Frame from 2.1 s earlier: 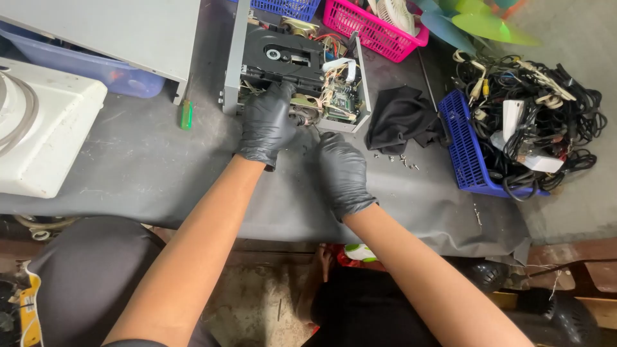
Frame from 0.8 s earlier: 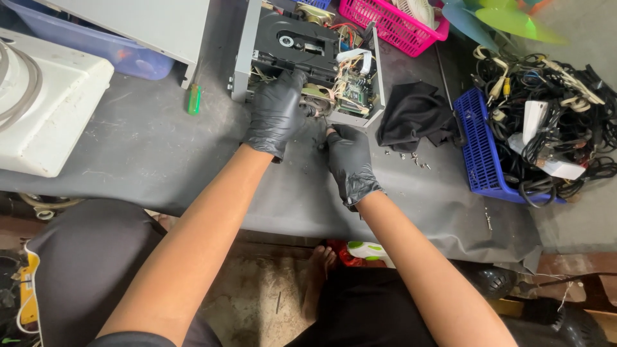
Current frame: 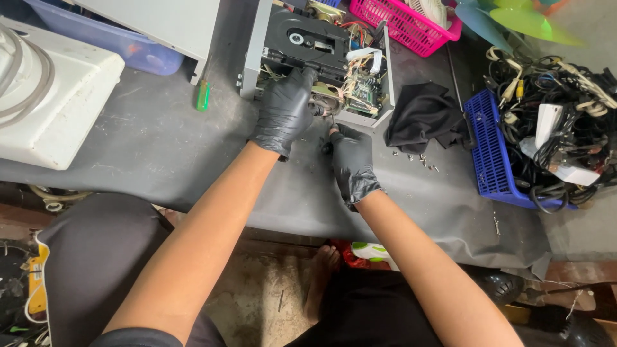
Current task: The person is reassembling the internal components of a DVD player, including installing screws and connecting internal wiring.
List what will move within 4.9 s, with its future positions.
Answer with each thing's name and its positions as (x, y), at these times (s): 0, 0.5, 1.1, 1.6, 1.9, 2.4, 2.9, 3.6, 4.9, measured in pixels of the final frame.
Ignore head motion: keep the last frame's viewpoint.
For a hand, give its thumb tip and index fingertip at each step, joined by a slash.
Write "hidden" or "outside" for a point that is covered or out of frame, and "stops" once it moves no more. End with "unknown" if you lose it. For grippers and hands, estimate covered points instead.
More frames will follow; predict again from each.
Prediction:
black and orange screwdriver: (334, 125) (335, 126) (337, 127) (344, 133) (346, 131) (343, 131) (343, 129) hidden (333, 132)
right hand: (332, 130)/(328, 131) (339, 141)/(340, 130) (336, 126)/(337, 137) (345, 138)/(345, 138) (346, 137)/(346, 134) (344, 136)/(343, 134) (345, 136)/(343, 134) (330, 137)/(336, 125) (330, 137)/(332, 139)

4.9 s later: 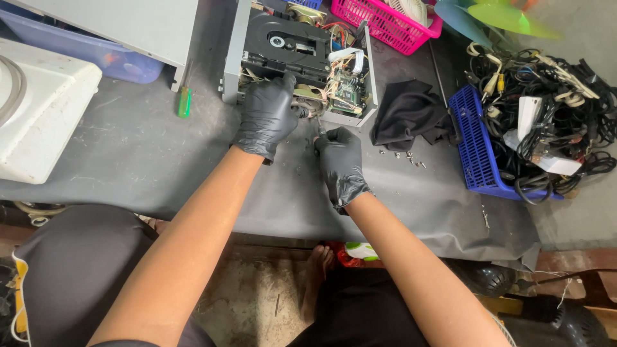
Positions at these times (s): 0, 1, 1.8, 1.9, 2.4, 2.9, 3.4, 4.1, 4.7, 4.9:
black and orange screwdriver: (320, 134) hidden (326, 121) stops
left hand: (286, 109)/(290, 78) (286, 106)/(289, 80) (291, 112)/(289, 81) (291, 111)/(288, 81) (284, 113)/(286, 89) (275, 113)/(287, 88) (287, 99)/(297, 91) (289, 97)/(296, 88) (355, 140)/(383, 118) (355, 156)/(377, 142)
right hand: (317, 139)/(320, 141) (316, 146)/(319, 144) (322, 134)/(324, 116) (344, 115)/(349, 98) (363, 97)/(361, 91) (366, 107)/(366, 99) (347, 99)/(349, 82) (327, 107)/(318, 95) (392, 129)/(393, 117) (382, 151)/(380, 138)

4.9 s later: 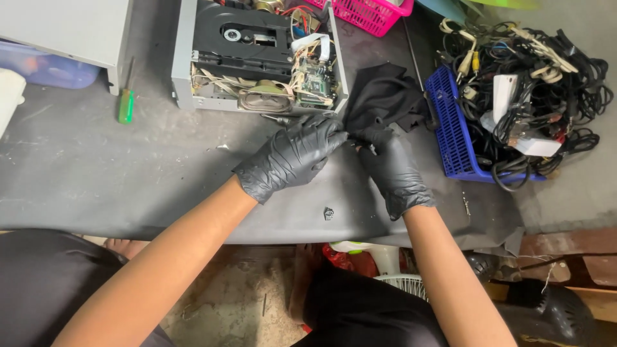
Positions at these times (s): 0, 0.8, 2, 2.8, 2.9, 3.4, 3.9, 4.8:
left hand: (323, 155)/(345, 138) (320, 161)/(335, 142) (246, 106)/(247, 93) (226, 91)/(220, 91) (235, 97)/(232, 98) (241, 112)/(237, 99) (247, 110)/(242, 95) (237, 93)/(228, 87)
right hand: (353, 147)/(351, 132) (354, 148)/(347, 137) (246, 110)/(252, 108) (248, 117)/(246, 100) (248, 119)/(246, 104) (245, 109)/(250, 103) stops

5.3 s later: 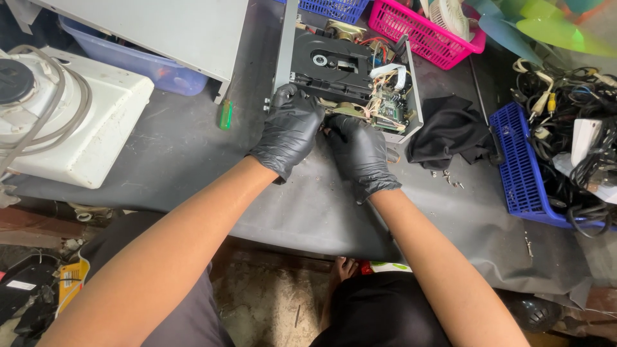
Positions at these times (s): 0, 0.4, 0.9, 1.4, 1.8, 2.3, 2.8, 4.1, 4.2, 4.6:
left hand: (312, 121)/(317, 114) (305, 117)/(314, 114) (310, 119)/(317, 115) (311, 120)/(317, 117) (310, 118)/(314, 109) (319, 126)/(323, 114) (346, 152)/(343, 140) (327, 128)/(332, 130) stops
right hand: (328, 132)/(327, 123) (329, 130)/(328, 121) (322, 126)/(328, 122) (321, 128)/(326, 127) (325, 128)/(330, 126) (340, 130)/(346, 123) (350, 138)/(358, 134) (370, 153)/(365, 136) (371, 152)/(368, 134) (374, 153)/(368, 140)

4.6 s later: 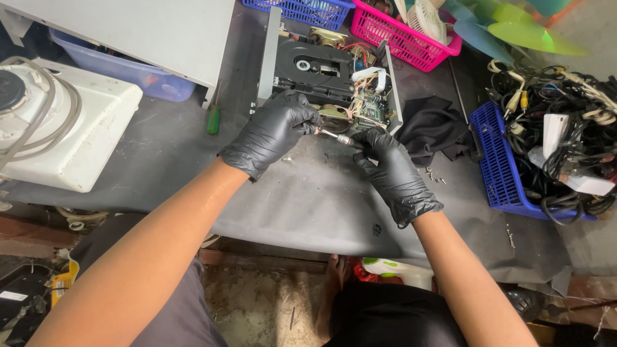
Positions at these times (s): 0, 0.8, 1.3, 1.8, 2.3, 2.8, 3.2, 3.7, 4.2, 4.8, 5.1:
open grey DVD player: (328, 79) (328, 79) (328, 79) (328, 79) (328, 78) (335, 75) (339, 75) stops
black and orange screwdriver: (352, 143) (350, 142) (346, 148) (347, 148) (345, 150) (346, 149) (351, 151) (348, 151) (346, 151) stops
small silver screw: (319, 130) (317, 130) (315, 133) (321, 130) (321, 132) (324, 131) (331, 131) stops
left hand: (313, 126)/(313, 126) (315, 130)/(317, 127) (309, 133)/(313, 132) (314, 132)/(310, 128) (298, 101)/(294, 100) (317, 99)/(311, 101) (321, 102)/(315, 105) (317, 102)/(310, 107) (315, 100)/(308, 106) (313, 96)/(304, 105) (311, 97)/(303, 107)
right hand: (355, 151)/(349, 138) (352, 153)/(347, 139) (346, 157)/(345, 146) (342, 157)/(344, 146) (343, 157)/(344, 148) (346, 157)/(349, 150) (351, 159)/(354, 155) (348, 158)/(351, 157) (345, 156)/(349, 156) (344, 156)/(345, 157) (342, 153)/(343, 155)

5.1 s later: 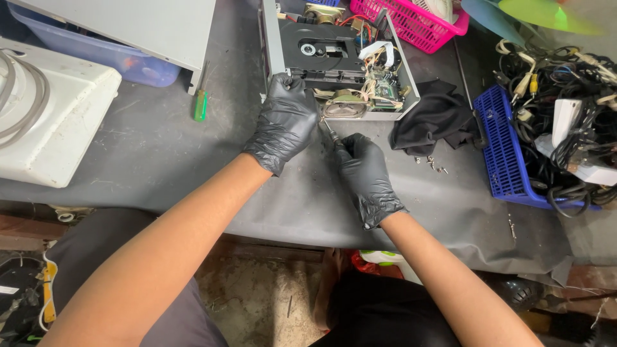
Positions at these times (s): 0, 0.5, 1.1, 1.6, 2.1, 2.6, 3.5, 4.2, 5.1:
left hand: (303, 83)/(295, 94) (283, 78)/(286, 97) (288, 77)/(288, 96) (288, 80)/(290, 97) (289, 84)/(292, 101) (286, 75)/(288, 95) (288, 79)/(289, 98) (287, 80)/(289, 100) (286, 86)/(288, 103)
right hand: (337, 143)/(339, 145) (331, 138)/(335, 135) (330, 149)/(332, 143) (329, 148)/(337, 137) (333, 143)/(341, 136) (327, 144)/(332, 140) (329, 145)/(330, 138) (331, 146)/(337, 132) (330, 144)/(332, 144)

